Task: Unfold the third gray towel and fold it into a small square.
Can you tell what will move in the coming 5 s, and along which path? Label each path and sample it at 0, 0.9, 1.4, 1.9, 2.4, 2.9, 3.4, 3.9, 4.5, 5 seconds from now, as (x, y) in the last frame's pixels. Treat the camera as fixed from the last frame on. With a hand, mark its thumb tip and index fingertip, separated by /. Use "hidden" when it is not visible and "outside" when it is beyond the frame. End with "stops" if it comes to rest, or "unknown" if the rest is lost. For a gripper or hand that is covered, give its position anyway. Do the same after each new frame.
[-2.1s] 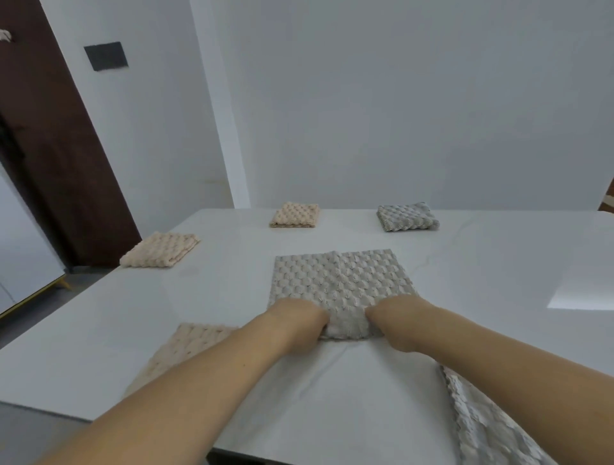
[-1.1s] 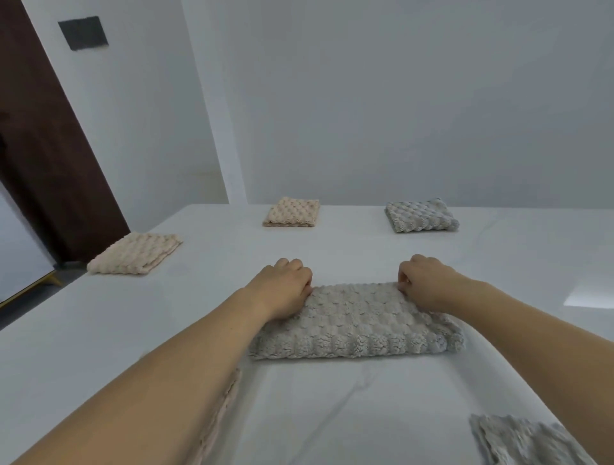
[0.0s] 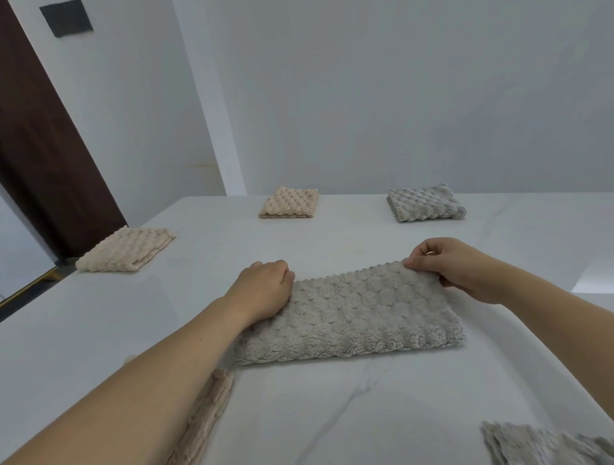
gray textured towel: (351, 314) (363, 298) (371, 298) (367, 299) (366, 299) (364, 300) (368, 298) (360, 299) (368, 308) (368, 301)
left hand: (287, 270)/(279, 287) (337, 291)/(328, 265) (352, 291)/(341, 265) (348, 285)/(339, 263) (352, 286)/(339, 263) (347, 288)/(335, 264) (358, 295)/(343, 266) (315, 326)/(296, 287) (341, 366)/(340, 374) (355, 301)/(334, 288)
right hand: (402, 265)/(409, 267) (390, 278)/(388, 257) (394, 283)/(393, 259) (377, 282)/(378, 260) (373, 283)/(375, 259) (369, 282)/(371, 259) (375, 284)/(380, 260) (413, 280)/(417, 257) (391, 263)/(381, 242) (373, 252)/(415, 247)

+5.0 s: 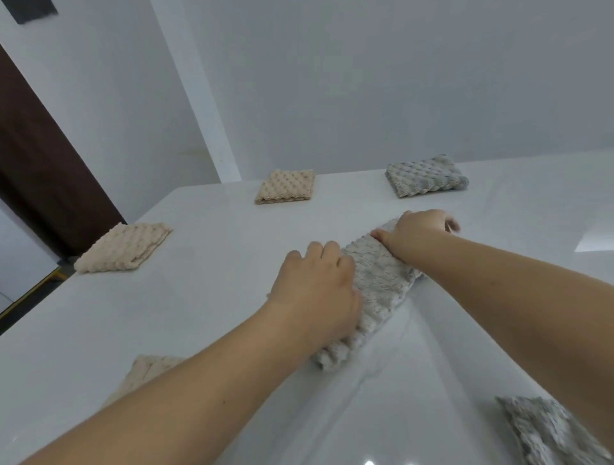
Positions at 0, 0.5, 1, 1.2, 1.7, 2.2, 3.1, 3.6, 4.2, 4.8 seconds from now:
gray textured towel: (372, 283) (353, 276) (354, 281) (359, 312) (353, 339) (343, 327) (345, 295) (369, 308) (368, 307) (360, 289)
left hand: (359, 285)/(337, 273) (295, 335)/(339, 284) (336, 322)/(336, 325) (333, 359)/(345, 351) (323, 393)/(302, 396) (300, 321)/(295, 327) (306, 267)/(296, 274) (341, 298)/(335, 305) (318, 300)/(307, 321) (302, 317)/(293, 331)
right hand: (374, 232)/(417, 223) (358, 219)/(385, 209) (343, 272)/(347, 241) (352, 302)/(354, 261) outside/(403, 387) (380, 317)/(383, 315) (325, 257)/(346, 263) (360, 261)/(389, 279) (361, 256)/(392, 278) (383, 250)/(395, 270)

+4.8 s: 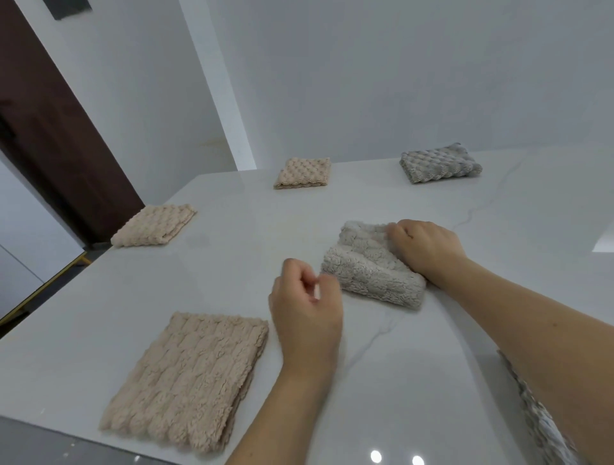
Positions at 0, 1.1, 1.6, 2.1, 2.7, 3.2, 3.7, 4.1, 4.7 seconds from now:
gray textured towel: (374, 264) (359, 250) (359, 252) (360, 255) (369, 256) (376, 240) (376, 236) (384, 214) (443, 152)
left hand: (323, 277)/(315, 288) (362, 300)/(370, 279) (377, 305)/(373, 275) (373, 273)/(349, 247) (345, 233)/(325, 228) (347, 201)/(340, 214) (339, 205)/(336, 218) (355, 186)/(354, 199) (399, 134)/(401, 153)
right hand: (397, 228)/(407, 247) (390, 226)/(399, 235) (391, 224)/(400, 233) (391, 225)/(400, 234) (386, 224)/(389, 228) (399, 199)/(402, 207) (395, 210)/(394, 222) (406, 186)/(400, 204) (474, 108)/(474, 134)

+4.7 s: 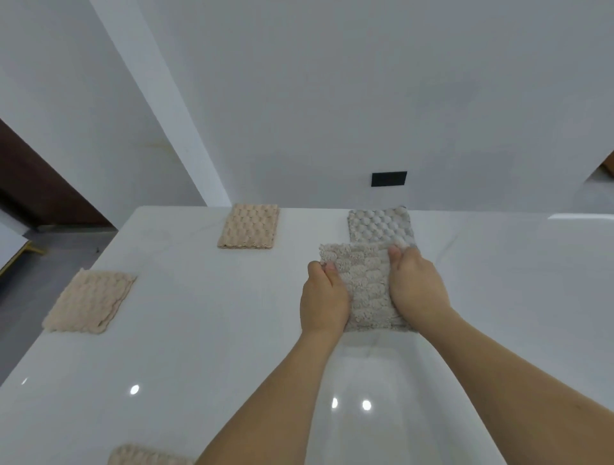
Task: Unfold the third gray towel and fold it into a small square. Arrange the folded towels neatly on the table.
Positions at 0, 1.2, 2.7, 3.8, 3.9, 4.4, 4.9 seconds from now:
gray textured towel: (367, 287) (608, 347) outside outside outside outside outside
left hand: (328, 261)/(331, 275) (561, 317)/(553, 333) outside/(598, 318) outside outside outside outside
right hand: (400, 244)/(400, 265) outside outside outside outside outside outside

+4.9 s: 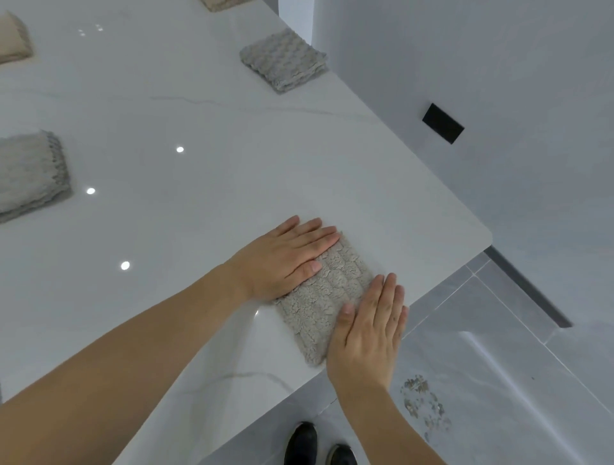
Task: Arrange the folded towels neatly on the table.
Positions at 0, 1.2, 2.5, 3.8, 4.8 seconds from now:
left hand: (318, 261)/(335, 231) outside outside outside (295, 19)/(270, 34)
right hand: (354, 304)/(386, 278) outside outside outside (276, 2)/(253, 3)

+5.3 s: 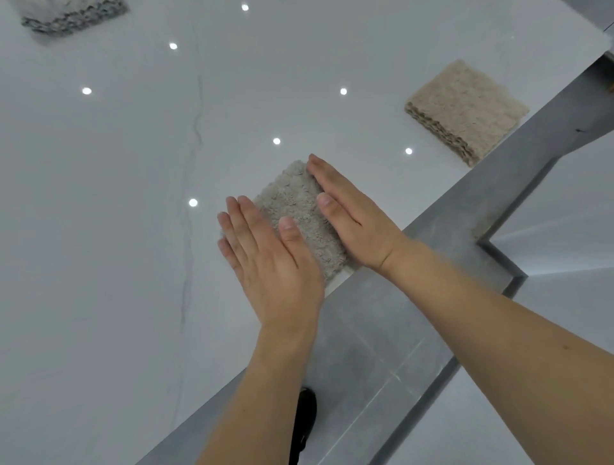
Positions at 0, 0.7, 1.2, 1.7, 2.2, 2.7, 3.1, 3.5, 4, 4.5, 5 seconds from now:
gray textured towel: (296, 222) (293, 234) (295, 238) (296, 236) (313, 243) (313, 243) (313, 243) (313, 243) (313, 243) (313, 243) hidden
beige textured towel: (466, 111) (466, 111) (466, 111) (466, 111) (466, 111) (469, 108) (467, 118) (462, 114) (491, 82) (490, 97) (507, 82)
left hand: (278, 224)/(237, 201) (267, 257)/(230, 222) (302, 202)/(317, 169) (281, 174)/(291, 143) (416, 123)/(418, 88) (469, 60)/(466, 37) (479, 74)/(479, 58) (446, 60)/(427, 58) (473, 79)/(429, 71) (454, 101)/(417, 84) (601, 12)/outside
right hand: (320, 195)/(313, 164) (340, 201)/(337, 170) (328, 225)/(365, 206) (381, 239)/(414, 217) (491, 157)/(524, 142) (516, 101)/(542, 90) (506, 97)/(529, 85) (530, 101)/(541, 92) (490, 67)/(470, 50) (486, 85)/(470, 65) outside

